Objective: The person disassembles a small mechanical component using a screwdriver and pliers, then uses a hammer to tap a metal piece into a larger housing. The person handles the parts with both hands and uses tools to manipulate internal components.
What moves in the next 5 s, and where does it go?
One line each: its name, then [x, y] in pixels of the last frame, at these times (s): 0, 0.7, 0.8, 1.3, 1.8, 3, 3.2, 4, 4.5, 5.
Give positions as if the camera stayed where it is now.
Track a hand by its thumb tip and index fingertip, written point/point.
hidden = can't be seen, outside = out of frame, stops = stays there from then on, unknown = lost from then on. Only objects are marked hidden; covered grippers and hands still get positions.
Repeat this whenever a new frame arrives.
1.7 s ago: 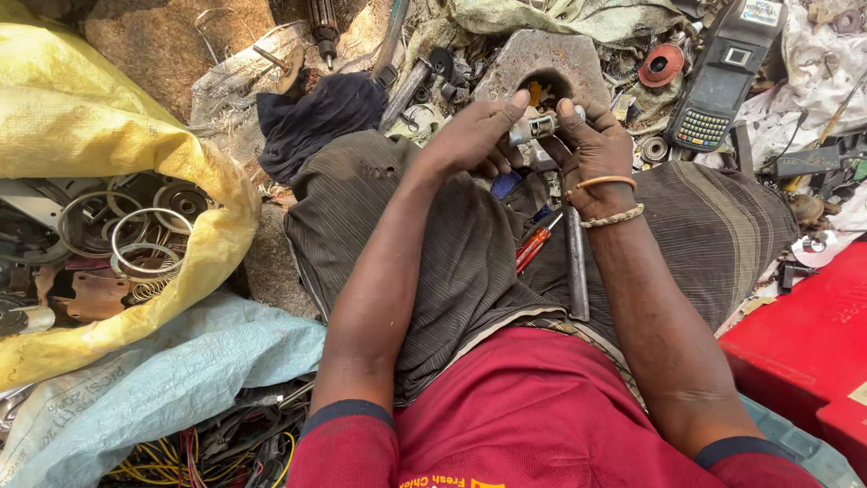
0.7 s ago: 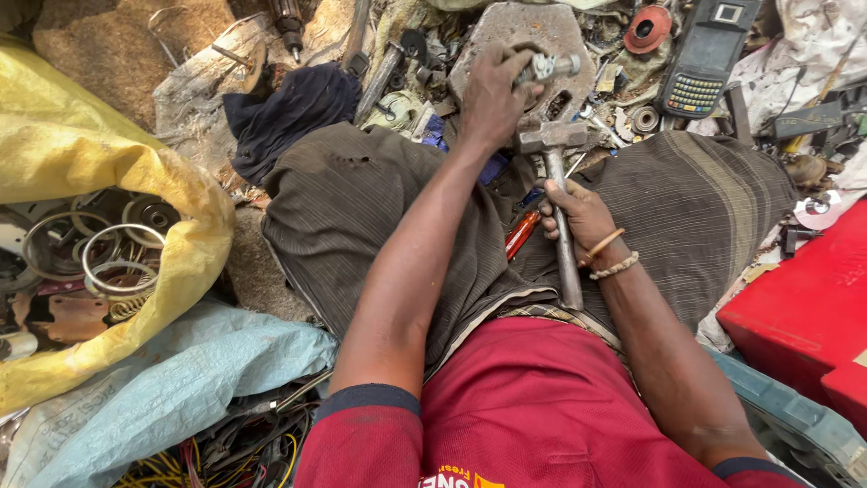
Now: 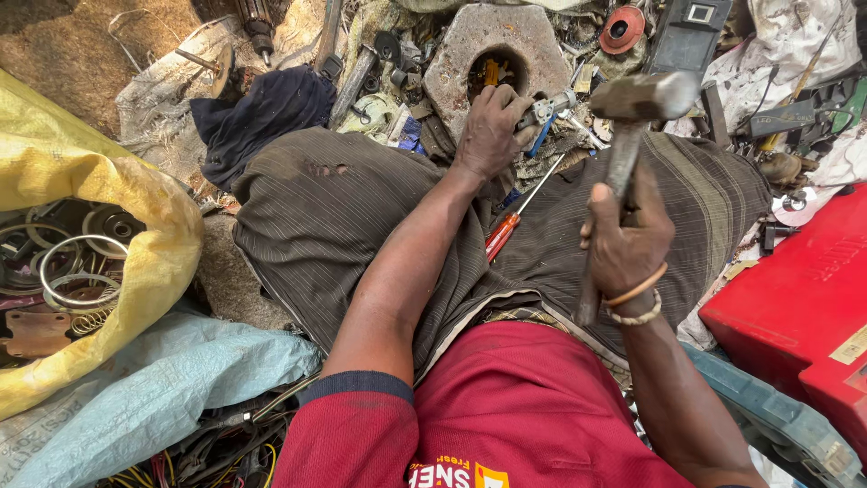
small grey metal mechanical component: [547, 107] [533, 110] [544, 102] [461, 81] [367, 58] stops
metal-handled hammer: [616, 183] [570, 176] [584, 186] [511, 242] stops
left hand: [540, 128]/[531, 100] [540, 126]/[530, 101] [539, 115]/[527, 95] [403, 47]/[367, 26] [442, 75]/[435, 56] [474, 75]/[480, 110] [471, 74]/[478, 107] [474, 75]/[485, 108] [481, 74]/[492, 104] [472, 69]/[483, 105]
right hand: [600, 191]/[627, 152] [570, 170]/[593, 142] [570, 179]/[575, 165] [512, 187]/[517, 183] [529, 115]/[538, 104] [529, 112]/[537, 104] [530, 112]/[539, 104] [538, 104]/[547, 107] [535, 106]/[540, 108] [540, 102]/[546, 102]

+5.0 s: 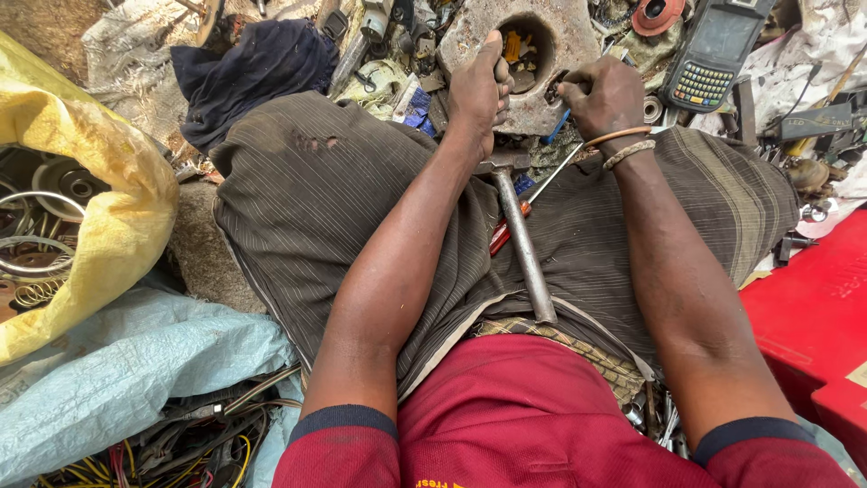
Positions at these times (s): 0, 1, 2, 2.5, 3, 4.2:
left hand: [491, 40]/[500, 81] [502, 47]/[511, 84] [504, 50]/[510, 88] [508, 47]/[515, 85] [515, 53]/[525, 86] [511, 56]/[514, 84]

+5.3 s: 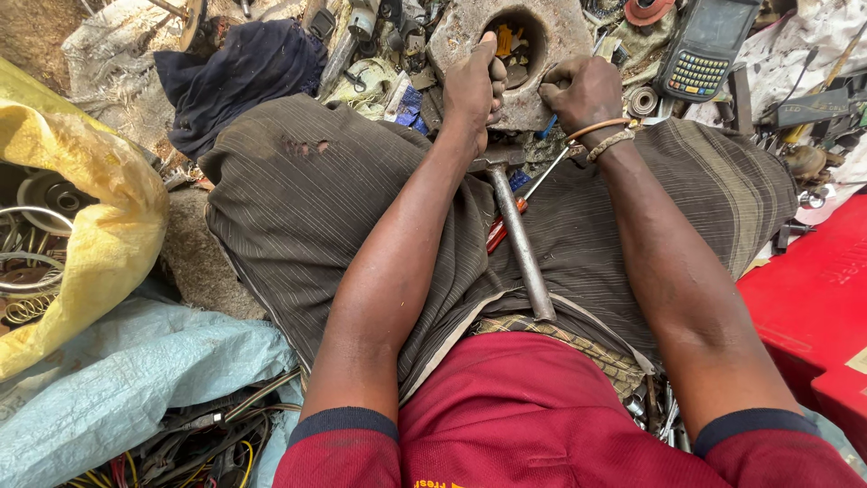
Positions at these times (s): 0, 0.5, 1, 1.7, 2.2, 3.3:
right hand: [546, 86]/[548, 84] [568, 71]/[570, 70] [550, 79]/[556, 72] [552, 89]/[560, 81] [577, 88]/[560, 84] [548, 82]/[559, 82]

